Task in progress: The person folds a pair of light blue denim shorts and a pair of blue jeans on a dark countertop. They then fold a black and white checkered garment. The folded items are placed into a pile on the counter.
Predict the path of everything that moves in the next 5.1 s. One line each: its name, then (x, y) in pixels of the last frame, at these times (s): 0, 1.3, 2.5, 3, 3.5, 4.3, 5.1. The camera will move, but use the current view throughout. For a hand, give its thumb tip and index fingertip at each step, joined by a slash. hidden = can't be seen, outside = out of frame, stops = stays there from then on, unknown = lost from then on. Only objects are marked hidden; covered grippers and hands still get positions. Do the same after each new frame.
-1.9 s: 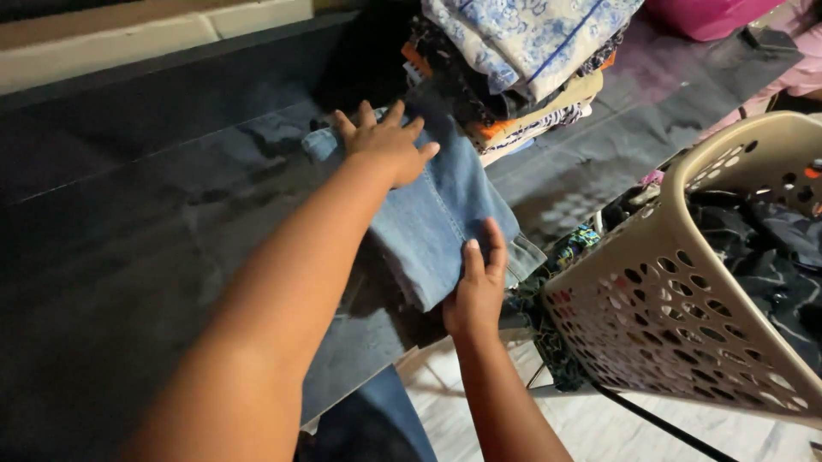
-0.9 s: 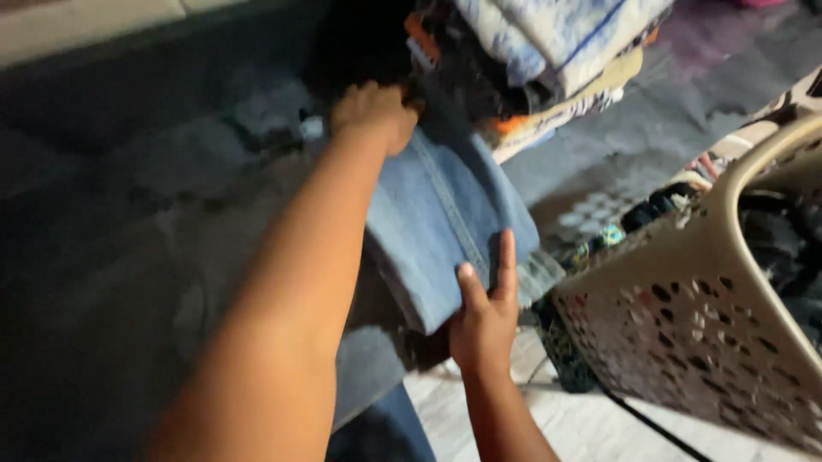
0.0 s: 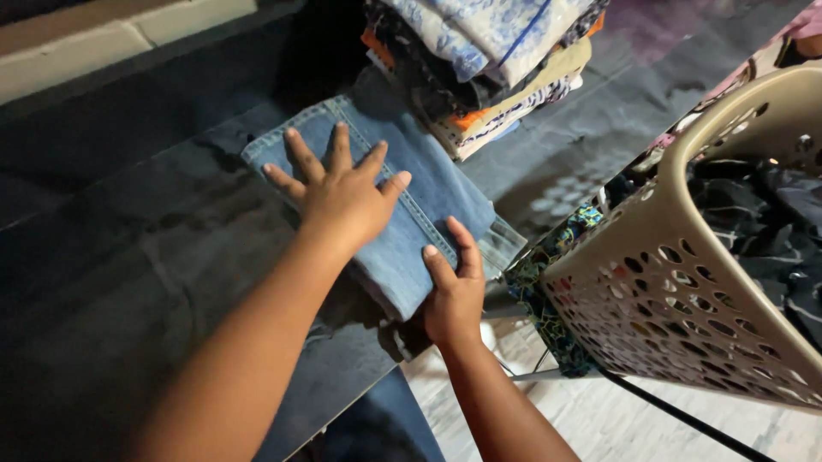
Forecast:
folded blue jeans: (392, 205) (336, 139) stops
black and white checkered garment: (758, 244) (758, 244) hidden (533, 261) (189, 411) (131, 459) (161, 450)
left hand: (392, 167)/(371, 140) (447, 159)/(420, 128) (638, 315)/(639, 241) (404, 342)/(402, 287) outside outside outside
right hand: (430, 246)/(455, 219) (460, 272)/(457, 247) unknown

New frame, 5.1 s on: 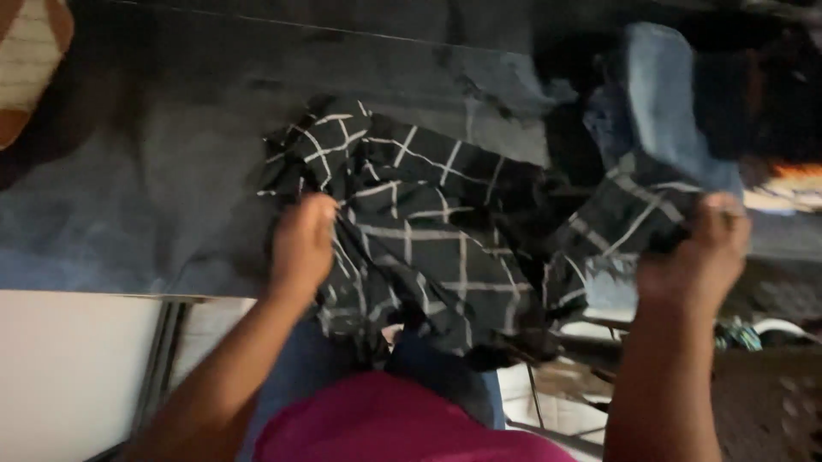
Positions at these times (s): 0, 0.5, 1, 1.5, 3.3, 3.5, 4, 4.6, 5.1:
black and white checkered garment: (430, 237) (378, 219) (349, 219) (411, 224) (295, 227) (306, 237) (375, 233) (372, 235) (360, 246)
left hand: (325, 210)/(330, 203) (312, 192)/(320, 166) (414, 227)/(434, 173) (297, 148)/(310, 119) outside (26, 56)/(30, 9) (379, 183)/(370, 152) (372, 229)/(367, 188) (358, 262)/(361, 217)
right hand: (657, 235)/(686, 201) (542, 241)/(612, 194) (556, 248)/(555, 241) (665, 262)/(709, 223) (683, 278)/(685, 240) (768, 269)/(762, 244) (469, 172)/(482, 133) (440, 249)/(459, 210) (531, 243)/(569, 212)

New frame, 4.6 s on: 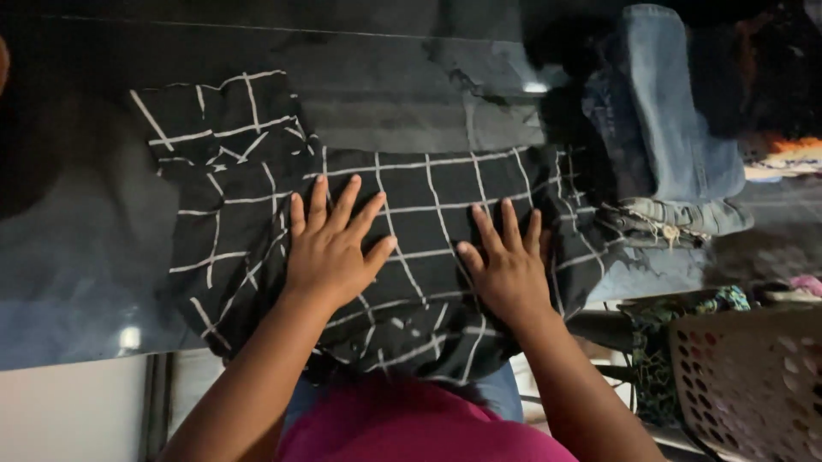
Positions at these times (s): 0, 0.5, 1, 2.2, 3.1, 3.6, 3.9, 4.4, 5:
black and white checkered garment: (392, 244) (380, 257) (396, 264) (410, 239) (388, 210) (377, 232) (347, 237) (342, 235) (354, 246)
left hand: (392, 238)/(379, 194) (382, 275)/(378, 226) (370, 244)/(352, 204) (313, 127)/(290, 89) (330, 153)/(318, 125) (298, 175)/(274, 139) (258, 178)/(205, 139) (397, 232)/(381, 187) (172, 245)/(107, 242)
right hand: (460, 249)/(476, 207) (551, 232)/(585, 196) (645, 171)/(643, 158) (483, 203)/(500, 166) (460, 134)/(492, 97) (516, 215)/(527, 178) (549, 240)/(541, 222) (509, 205)/(517, 172) (572, 207)/(604, 187)

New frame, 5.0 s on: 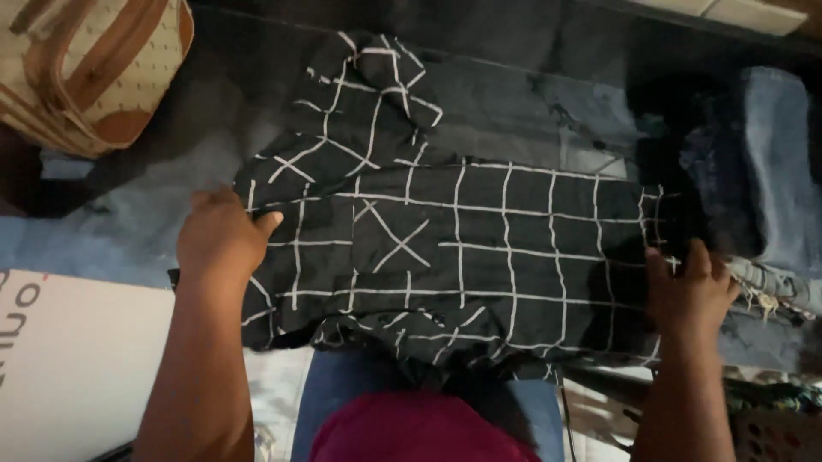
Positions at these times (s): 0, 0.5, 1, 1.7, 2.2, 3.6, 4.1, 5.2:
black and white checkered garment: (430, 250) (443, 249) (527, 135) (471, 238) (640, 152) (455, 242) (457, 253) (416, 214)
left hand: (276, 215)/(225, 202) (270, 144)/(255, 163) outside (393, 257)/(372, 232) (548, 64)/(569, 10) (445, 242)/(445, 245) (461, 136)/(449, 133) (430, 230)/(453, 224)
right hand: (653, 256)/(692, 243) (653, 281)/(681, 280) outside (619, 296)/(636, 293) (650, 257)/(657, 256) (577, 270)/(583, 242) (575, 269)/(580, 244) (632, 242)/(685, 223)

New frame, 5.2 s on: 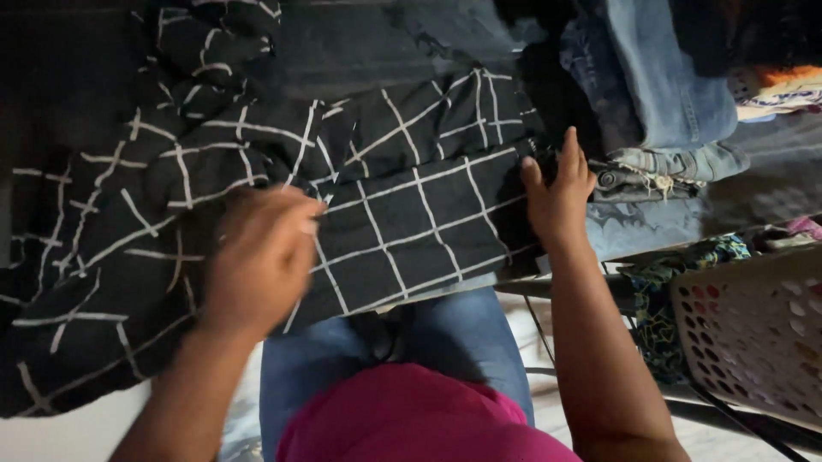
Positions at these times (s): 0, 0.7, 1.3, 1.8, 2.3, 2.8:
black and white checkered garment: (289, 205) (286, 228) (292, 220) (293, 213) (291, 208) (287, 223)
left hand: (297, 223)/(319, 208) (322, 229)/(304, 178) (375, 316)/(390, 283) (386, 273)/(384, 230) (412, 257)/(408, 226) (426, 280)/(418, 230)
right hand: (528, 164)/(571, 130) (586, 194)/(606, 166) (590, 195)/(587, 177) (557, 211)/(561, 193) (407, 247)/(388, 216) (439, 234)/(441, 193)

